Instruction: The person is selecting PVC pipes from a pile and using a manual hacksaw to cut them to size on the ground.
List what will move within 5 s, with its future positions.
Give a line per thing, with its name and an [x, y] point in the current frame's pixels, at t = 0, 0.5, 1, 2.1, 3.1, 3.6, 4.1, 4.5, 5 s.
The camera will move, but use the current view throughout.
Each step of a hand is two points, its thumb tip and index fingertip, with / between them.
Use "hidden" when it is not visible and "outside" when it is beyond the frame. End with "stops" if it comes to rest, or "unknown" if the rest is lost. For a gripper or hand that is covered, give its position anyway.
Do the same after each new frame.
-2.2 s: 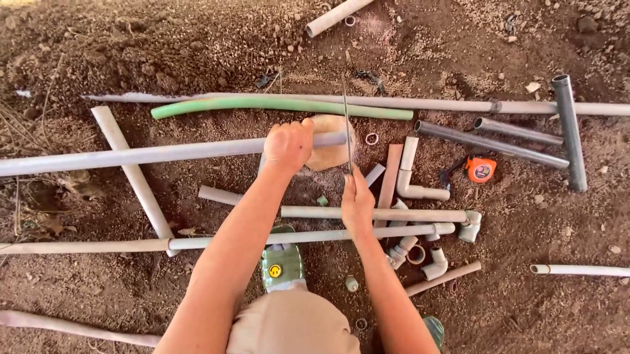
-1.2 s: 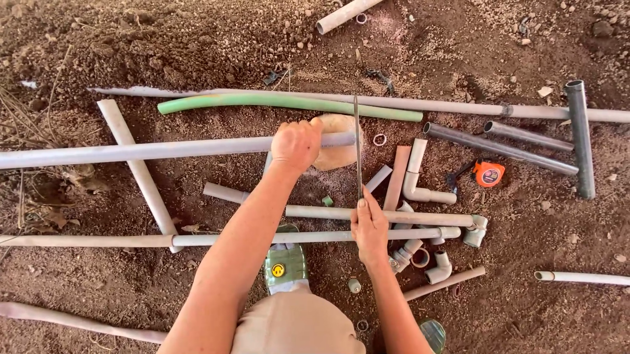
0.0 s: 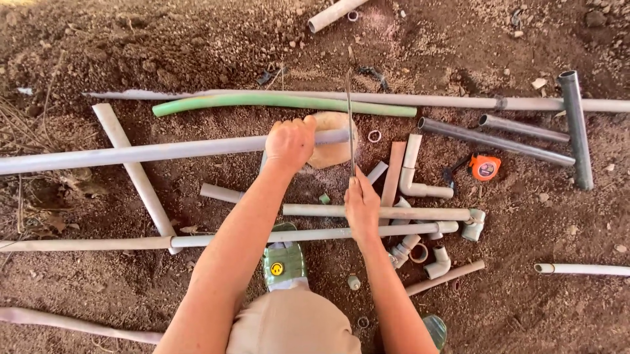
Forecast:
hacksaw: [350, 131] [350, 125] [350, 123] [349, 124] [348, 128] [349, 124] [349, 132] [350, 120] [349, 116]

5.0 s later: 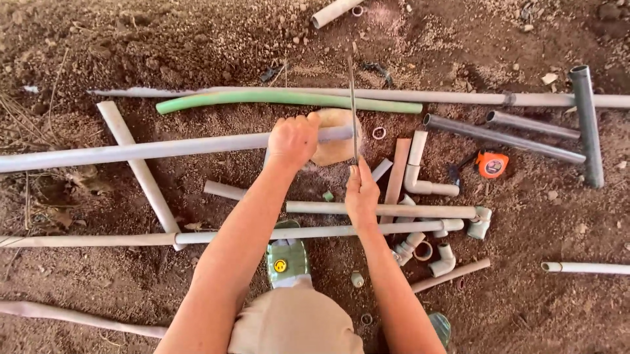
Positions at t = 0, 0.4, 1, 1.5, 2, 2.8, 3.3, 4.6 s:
hacksaw: [353, 117] [354, 145] [353, 125] [354, 133] [355, 124] [356, 143] [355, 138] [354, 148]
right hand: [355, 177]/[360, 162] [352, 198]/[358, 180] [354, 180]/[360, 166] [353, 191]/[359, 175] [352, 179]/[358, 165] [353, 190]/[359, 176] [351, 184]/[360, 171] [352, 198]/[359, 183]

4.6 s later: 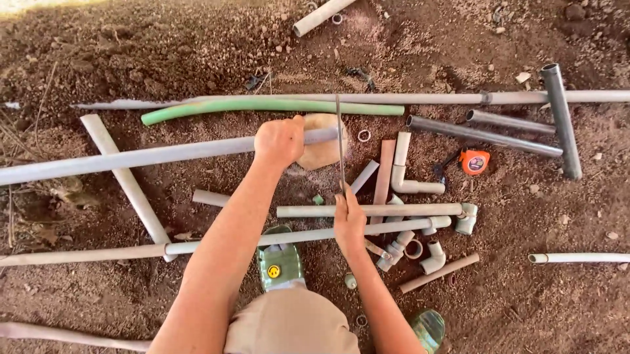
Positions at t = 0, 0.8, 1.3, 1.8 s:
hacksaw: [341, 148] [344, 155] [342, 163] [337, 112]
right hand: [341, 197]/[347, 183] [357, 206]/[354, 192] [352, 213]/[350, 199] [345, 166]/[343, 154]

